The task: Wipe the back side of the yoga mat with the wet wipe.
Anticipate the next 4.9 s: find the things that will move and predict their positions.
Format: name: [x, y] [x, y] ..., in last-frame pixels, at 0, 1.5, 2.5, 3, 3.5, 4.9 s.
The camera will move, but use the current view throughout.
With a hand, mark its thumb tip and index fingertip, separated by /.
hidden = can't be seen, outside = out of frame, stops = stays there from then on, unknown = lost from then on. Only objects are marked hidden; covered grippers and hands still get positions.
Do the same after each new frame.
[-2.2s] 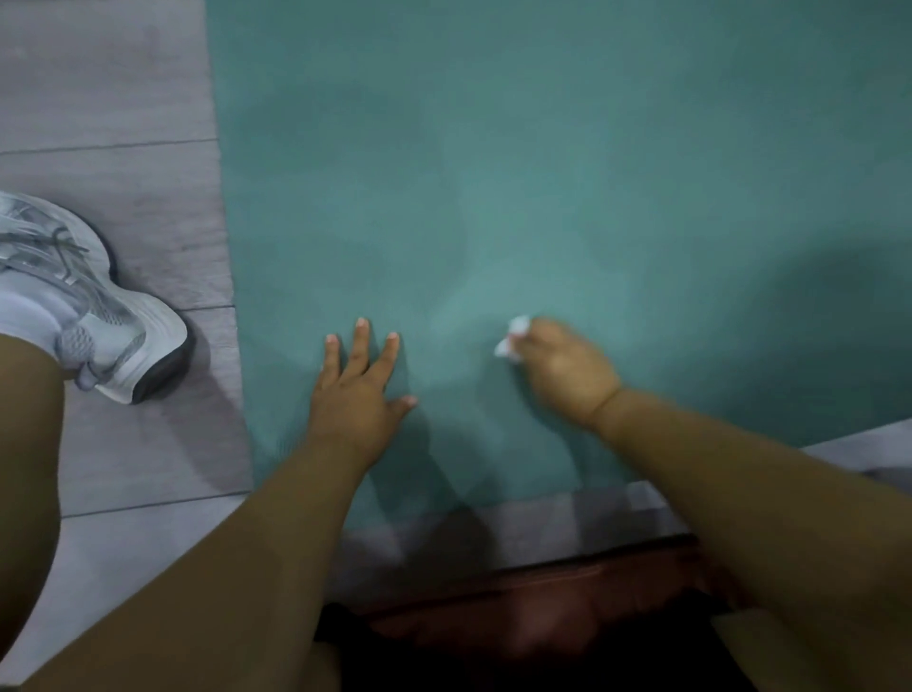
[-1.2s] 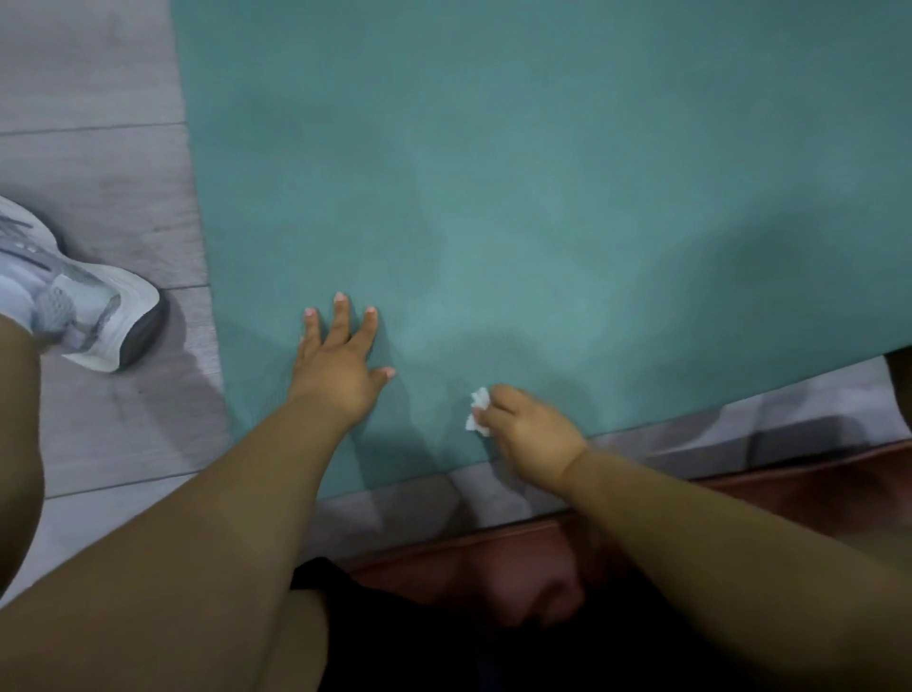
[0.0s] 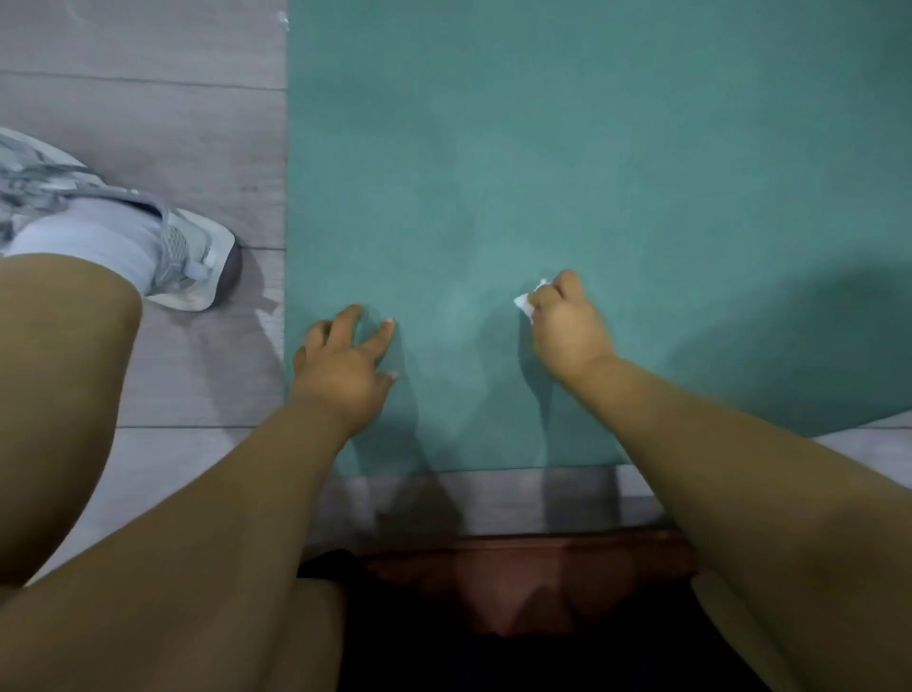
crumpled white wet wipe: [530, 300] [412, 225] [333, 245] [325, 227] [301, 220] hidden
left hand: [397, 363]/[390, 311] [331, 268]/[313, 232] [323, 274]/[306, 231] [316, 302]/[304, 257] [315, 292]/[301, 248] [285, 314]/[293, 310]
right hand: [534, 310]/[535, 301] [418, 225]/[417, 228] [342, 255]/[338, 260] [326, 223]/[333, 242] [307, 223]/[310, 234] unknown

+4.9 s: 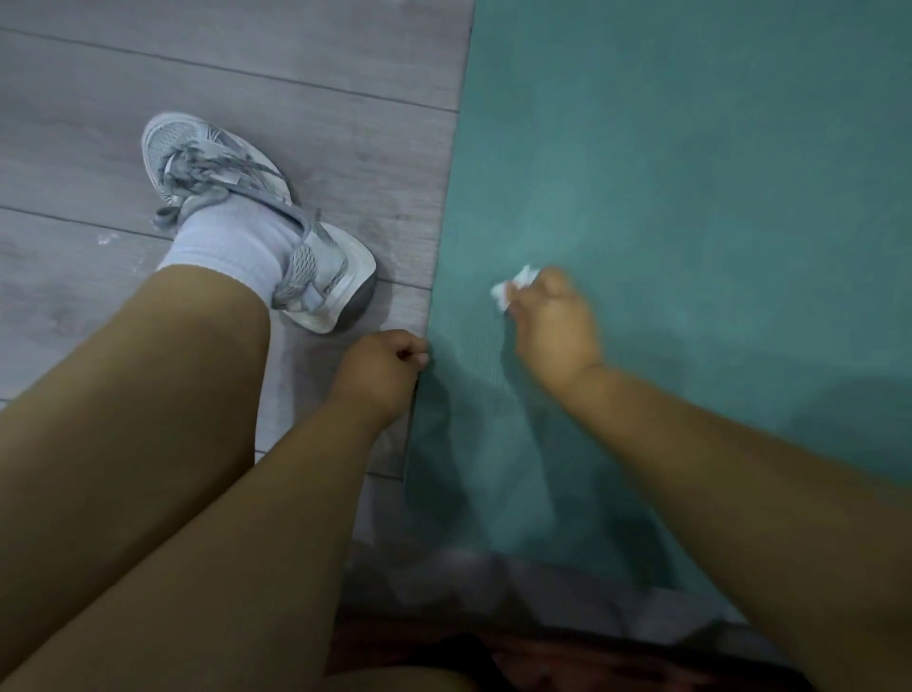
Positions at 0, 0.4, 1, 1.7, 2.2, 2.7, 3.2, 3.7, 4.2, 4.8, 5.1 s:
green yoga mat: [670, 271] [670, 271] [670, 271] [753, 325] [805, 304] [881, 299] outside outside [834, 108] stops
crumpled white wet wipe: hidden [517, 342] [564, 380] [496, 536] [592, 557] [714, 526] outside outside hidden hidden hidden
left hand: [420, 358]/[426, 352] [434, 369]/[427, 349] [431, 371]/[427, 349] [458, 443]/[417, 386] [497, 459]/[481, 394] [490, 439]/[515, 376] [600, 259]/[749, 91] unknown

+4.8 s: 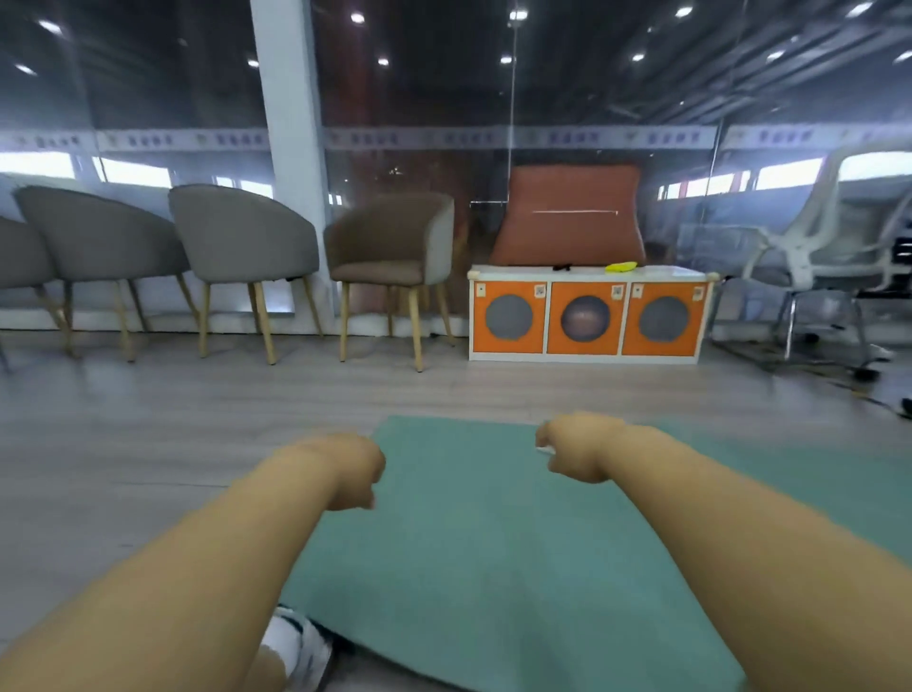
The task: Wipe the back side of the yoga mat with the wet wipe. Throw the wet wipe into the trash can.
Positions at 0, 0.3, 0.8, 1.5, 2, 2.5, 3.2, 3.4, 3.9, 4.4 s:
crumpled white wet wipe: [546, 449] [644, 415] [645, 392] [617, 488] [693, 370] outside outside outside outside hidden
left hand: [379, 495]/[377, 470] [429, 466]/[423, 438] [484, 441]/[476, 427] [511, 489]/[505, 488] [588, 361]/[578, 370] [778, 174]/[752, 204] outside outside outside outside
right hand: [559, 452]/[536, 438] [655, 433]/[649, 410] [645, 401]/[639, 384] [610, 484]/[617, 486] [688, 364]/[691, 372] [907, 183]/[902, 203] outside outside outside unknown

